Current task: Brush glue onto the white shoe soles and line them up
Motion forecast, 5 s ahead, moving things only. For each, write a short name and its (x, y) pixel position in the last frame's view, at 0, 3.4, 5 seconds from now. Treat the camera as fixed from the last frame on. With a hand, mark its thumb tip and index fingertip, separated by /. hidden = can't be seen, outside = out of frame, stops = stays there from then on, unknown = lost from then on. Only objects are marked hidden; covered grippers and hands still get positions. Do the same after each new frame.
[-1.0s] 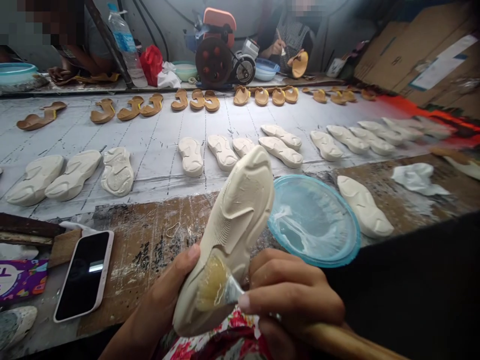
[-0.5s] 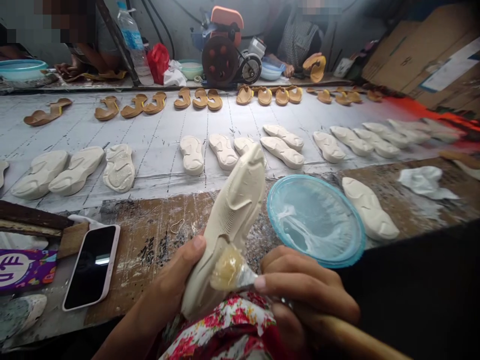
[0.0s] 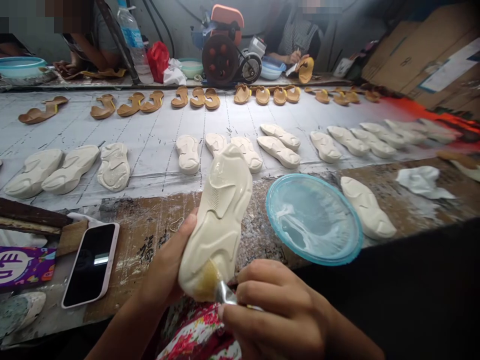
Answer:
wooden-handled glue brush: (251, 320) (338, 308) (332, 275)
white shoe sole: hidden (193, 236) (105, 167)
right hand: (232, 328)/(225, 316) (286, 308)/(259, 308) (269, 252)/(262, 245)

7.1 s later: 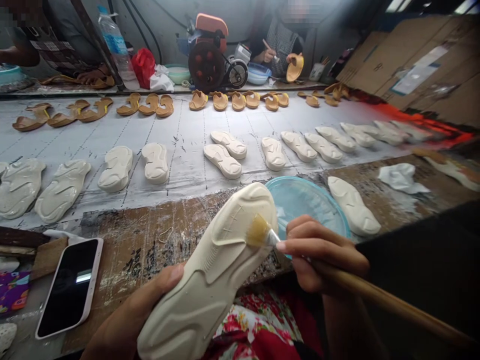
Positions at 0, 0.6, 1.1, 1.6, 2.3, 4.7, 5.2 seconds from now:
wooden-handled glue brush: (356, 287) (351, 249) (338, 273) (323, 302) (241, 357) outside (240, 343)
white shoe sole: (210, 272) (206, 230) (208, 236) (211, 244) hidden (172, 272) (168, 253)
left hand: (186, 260)/(214, 269) (192, 228)/(215, 222) (198, 230)/(221, 230) (202, 242)/(222, 259) (183, 230)/(208, 238) (182, 219)/(211, 225) (180, 216)/(203, 205)
right hand: (289, 248)/(278, 252) (285, 240)/(281, 248) (275, 257)/(266, 253) (250, 283)/(238, 280) outside/(205, 347) outside/(201, 342) (216, 354)/(212, 336)

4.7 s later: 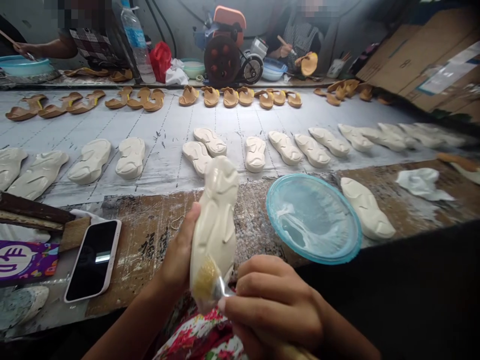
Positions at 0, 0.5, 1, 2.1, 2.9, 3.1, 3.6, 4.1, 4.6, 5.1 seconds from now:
wooden-handled glue brush: (251, 325) (256, 312) (329, 319) (250, 310) (366, 256) (347, 226) (359, 224) (376, 275) (371, 285) (285, 322)
white shoe sole: (215, 230) (195, 227) (200, 231) (186, 216) (149, 163) stops
white shoe sole: (197, 157) (197, 157) (197, 157) (197, 157) (197, 157) (182, 156) (229, 216) (238, 244) (233, 258) (229, 226)
left hand: (200, 203)/(224, 213) (196, 203)/(216, 195) (202, 205)/(228, 198) (176, 206)/(194, 190) unknown
right hand: (229, 331)/(220, 307) (235, 318)/(229, 305) (267, 309)/(252, 310) (222, 285)/(212, 279) (302, 235)/(296, 233) (309, 223)/(310, 235) (319, 221)/(312, 233) (304, 234)/(300, 221) (304, 239)/(296, 245) (248, 300)/(234, 288)

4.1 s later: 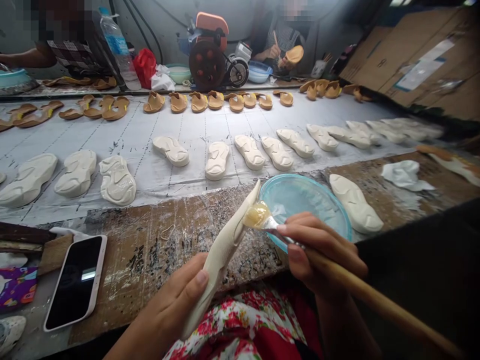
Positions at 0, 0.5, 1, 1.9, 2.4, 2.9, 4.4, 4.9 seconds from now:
wooden-handled glue brush: (353, 283) (350, 293) (268, 339) (301, 348) (310, 345) (234, 349) (322, 308) (293, 345)
white shoe sole: (223, 255) (217, 271) (212, 237) (210, 242) (209, 245) (193, 238) hidden (219, 242)
left hand: (210, 268)/(227, 256) (200, 260)/(221, 267) (199, 246)/(213, 265) unknown
right hand: (286, 241)/(278, 230) (286, 246)/(276, 254) (230, 318)/(217, 306) (259, 318)/(237, 315) (256, 319)/(233, 315) outside/(205, 350) (272, 270)/(260, 266) (246, 319)/(234, 311)

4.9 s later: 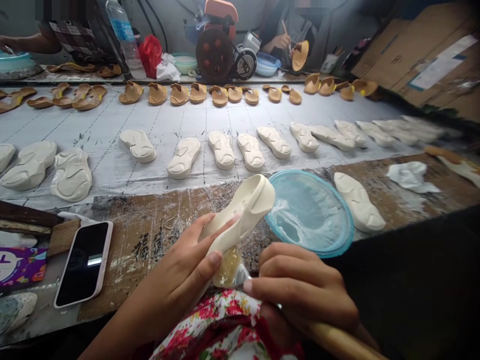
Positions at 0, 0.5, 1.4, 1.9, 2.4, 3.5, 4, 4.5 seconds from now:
wooden-handled glue brush: (304, 323) (232, 322) (326, 292) (318, 304) (278, 300) (342, 242) (331, 244) (331, 221)
white shoe sole: (229, 228) (183, 218) (197, 233) (207, 243) (162, 227) (145, 227) (62, 171) (62, 171)
white shoe sole: (221, 149) (221, 149) (221, 149) (221, 149) (221, 149) (221, 149) (221, 149) (192, 147)
left hand: (220, 245)/(239, 219) (160, 197)/(192, 196) unknown
right hand: (257, 299)/(245, 291) (207, 320)/(202, 303) (269, 299)/(249, 296) (237, 258)/(227, 251) (216, 273)/(207, 269) (289, 221)/(274, 217) (281, 230)/(270, 229) (295, 220)/(299, 232)

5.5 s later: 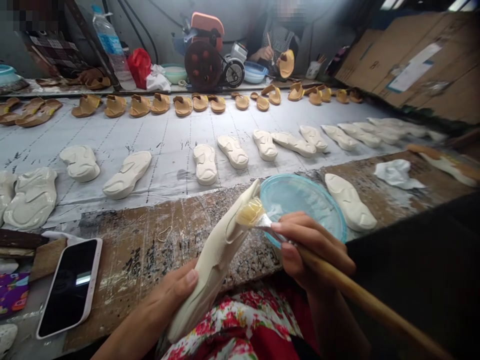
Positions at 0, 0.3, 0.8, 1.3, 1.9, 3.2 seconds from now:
wooden-handled glue brush: (341, 280) (342, 291) (378, 283) (346, 306) (415, 249) (314, 305)
white shoe sole: (215, 260) (221, 254) (227, 266) (235, 236) (249, 245) (270, 215)
left hand: (203, 262)/(223, 259) (213, 275)/(226, 256) (201, 254)/(223, 263) (219, 249)/(230, 245) (237, 258)/(246, 246) (249, 222)/(247, 211)
right hand: (280, 238)/(272, 227) (284, 250)/(273, 241) (306, 242)/(296, 244) (297, 295)/(276, 282) (341, 215)/(339, 203) (312, 319)/(293, 308)

